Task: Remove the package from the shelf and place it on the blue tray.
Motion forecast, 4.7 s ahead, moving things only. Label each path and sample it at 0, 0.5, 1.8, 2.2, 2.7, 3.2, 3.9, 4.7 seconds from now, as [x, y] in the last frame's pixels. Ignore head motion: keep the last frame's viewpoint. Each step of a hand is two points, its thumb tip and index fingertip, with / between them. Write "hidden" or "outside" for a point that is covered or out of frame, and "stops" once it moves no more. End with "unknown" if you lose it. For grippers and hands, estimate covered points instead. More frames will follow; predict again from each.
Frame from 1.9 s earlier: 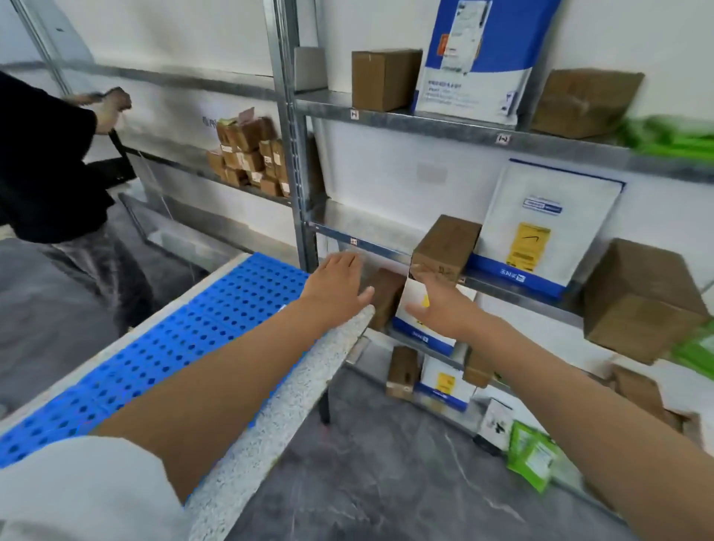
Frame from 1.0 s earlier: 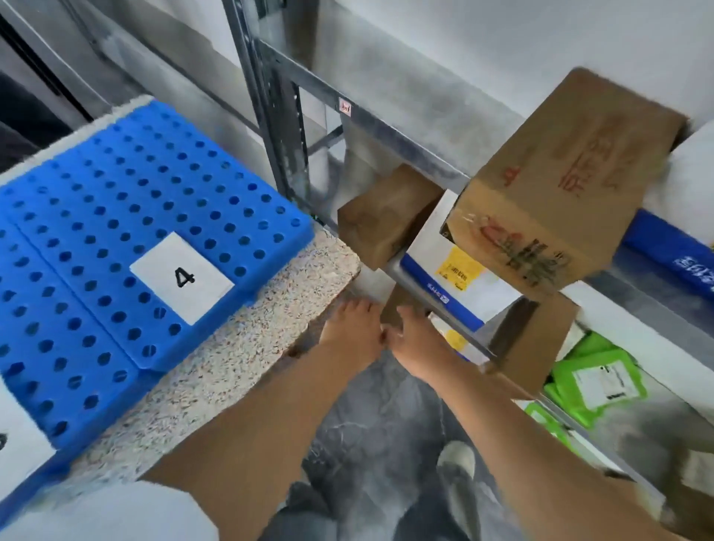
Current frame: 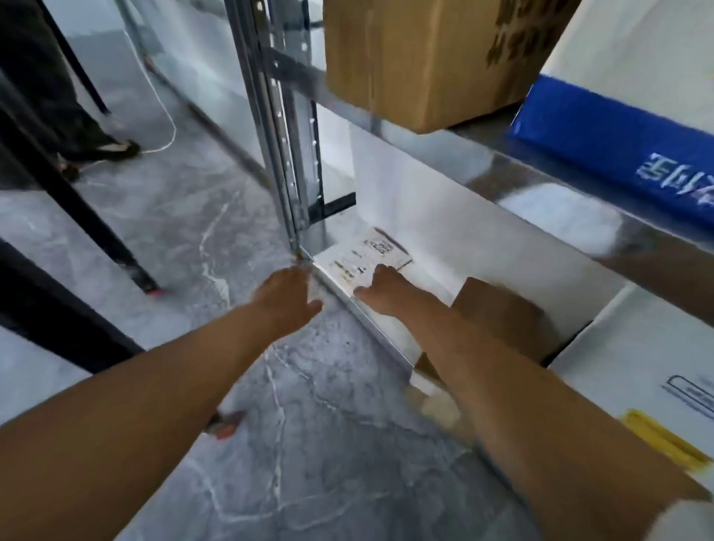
small white plastic parcels with shipping label: [363, 260] [358, 261] [310, 261] [354, 251] [358, 271] [351, 283] [345, 410] hidden
left hand: [324, 296]/[306, 271] [304, 283]/[294, 263] [302, 243]/[298, 282] [342, 245]/[327, 253] [340, 258]/[335, 259] [330, 282]/[329, 272] [273, 387]/[278, 369] unknown
right hand: [358, 290]/[376, 277] [350, 278]/[373, 283] [334, 320]/[328, 287] [361, 316]/[348, 299] [374, 260]/[379, 253] [362, 286]/[371, 268] [392, 412]/[405, 362] unknown

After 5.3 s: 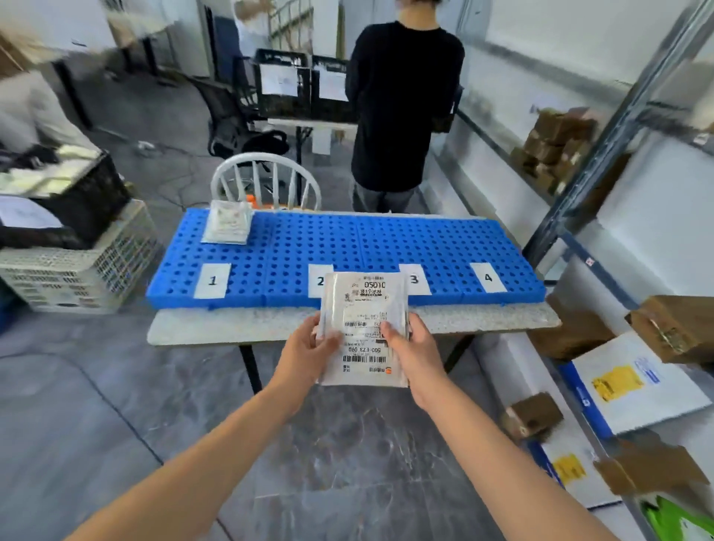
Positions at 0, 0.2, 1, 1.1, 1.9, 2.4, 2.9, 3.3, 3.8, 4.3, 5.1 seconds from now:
small white plastic parcels with shipping label: [364, 329] [291, 320] [227, 230] [227, 226] [221, 198] [226, 213] [229, 218] stops
left hand: [340, 333]/[339, 319] [265, 325]/[265, 313] [204, 226]/[206, 223] [203, 219]/[206, 217] [204, 188]/[205, 193] [217, 210]/[210, 209] [217, 183]/[218, 178] [299, 150]/[311, 132] [527, 144]/[563, 106] outside outside
right hand: [381, 322]/[385, 313] [308, 312]/[316, 303] [238, 221]/[253, 221] [238, 218]/[251, 218] [230, 192]/[242, 193] [234, 209]/[243, 207] [249, 183]/[252, 182] [326, 154]/[339, 148] [571, 166]/[615, 149] outside outside

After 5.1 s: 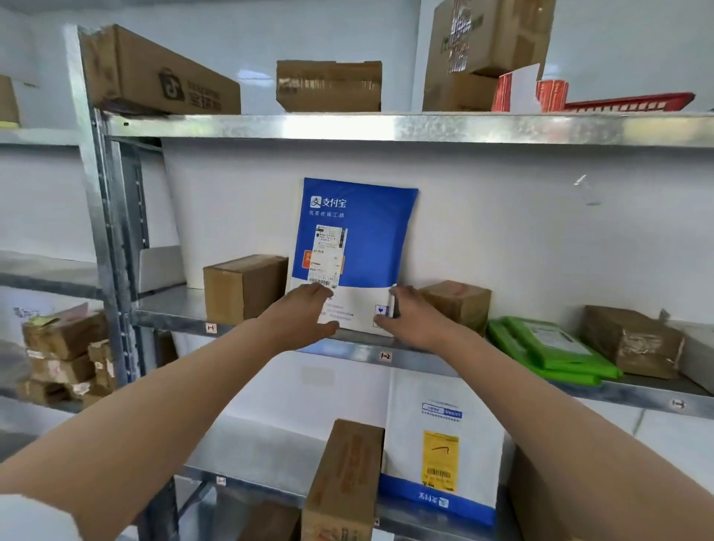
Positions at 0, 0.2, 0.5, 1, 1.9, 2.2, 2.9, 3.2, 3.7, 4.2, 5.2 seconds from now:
blue Alipay mailer with white label: [350, 254] [350, 254] [348, 266] [363, 263] [355, 298] [318, 374] outside hidden hidden hidden hidden
left hand: [336, 319]/[332, 290] [329, 291]/[323, 269] [316, 284]/[306, 266] [321, 268]/[309, 274] [280, 316]/[281, 315] [238, 414]/[239, 410] unknown
right hand: [375, 319]/[381, 299] [382, 275]/[403, 263] [372, 273]/[393, 265] [366, 265]/[388, 261] [357, 290]/[373, 282] [338, 376]/[349, 359] outside outside unknown

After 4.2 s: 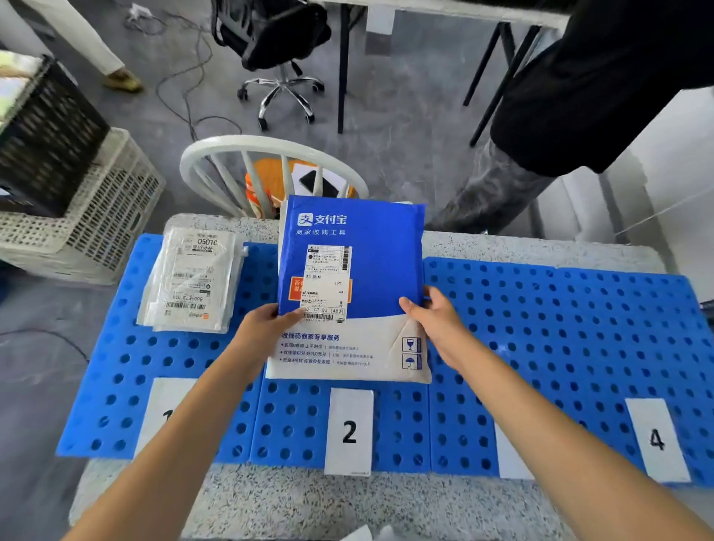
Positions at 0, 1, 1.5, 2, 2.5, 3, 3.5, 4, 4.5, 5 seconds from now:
blue Alipay mailer with white label: [350, 290] [327, 359] stops
left hand: [304, 311]/[302, 315] [340, 277]/[342, 253] [592, 355]/[612, 266] unknown
right hand: [400, 298]/[408, 286] [414, 302]/[425, 275] [689, 413]/outside unknown

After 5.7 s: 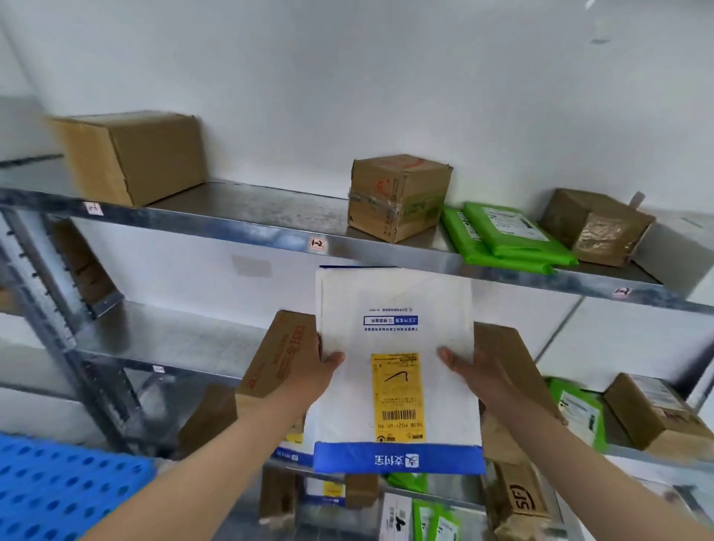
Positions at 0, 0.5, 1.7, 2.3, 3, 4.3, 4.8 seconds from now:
white Alipay mailer with yellow label: [396, 370] [302, 523] hidden hidden hidden hidden hidden
left hand: [343, 350]/[331, 347] [201, 511]/[191, 497] unknown
right hand: [438, 350]/[443, 343] [358, 438]/[359, 432] unknown

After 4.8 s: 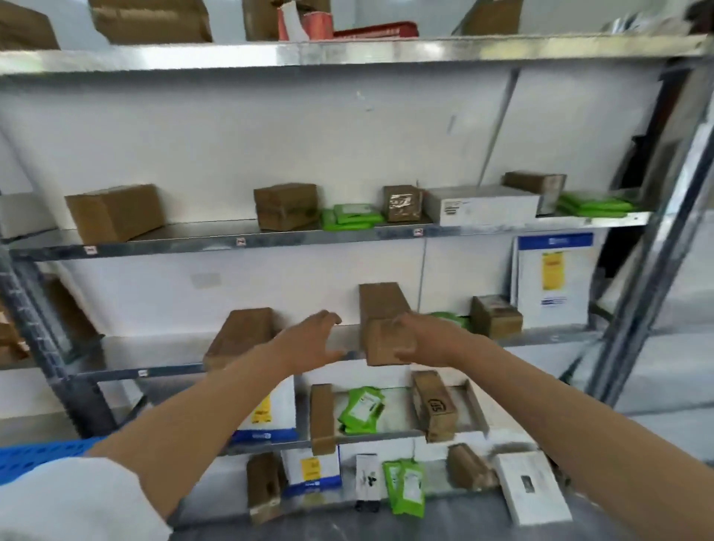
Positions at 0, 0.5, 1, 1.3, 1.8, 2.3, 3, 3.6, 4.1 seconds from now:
white Alipay mailer with yellow label: [553, 279] [553, 279] [553, 279] [553, 279] [553, 279] [553, 279] [548, 283] [562, 284] [571, 302]
left hand: [346, 350]/[339, 320] [509, 342]/[502, 312] [548, 298]/[541, 284] [552, 292]/[543, 277] [542, 283]/[530, 271] [548, 280]/[530, 269] [532, 285]/[519, 287] [545, 281]/[534, 285] [552, 298]/[537, 296]
right hand: [391, 353]/[393, 321] [555, 353]/[556, 327] [577, 310]/[577, 292] [578, 304]/[577, 290] [571, 286]/[570, 274] [583, 282]/[586, 274] [570, 289]/[579, 284] [587, 285]/[589, 287] [599, 304]/[598, 308]

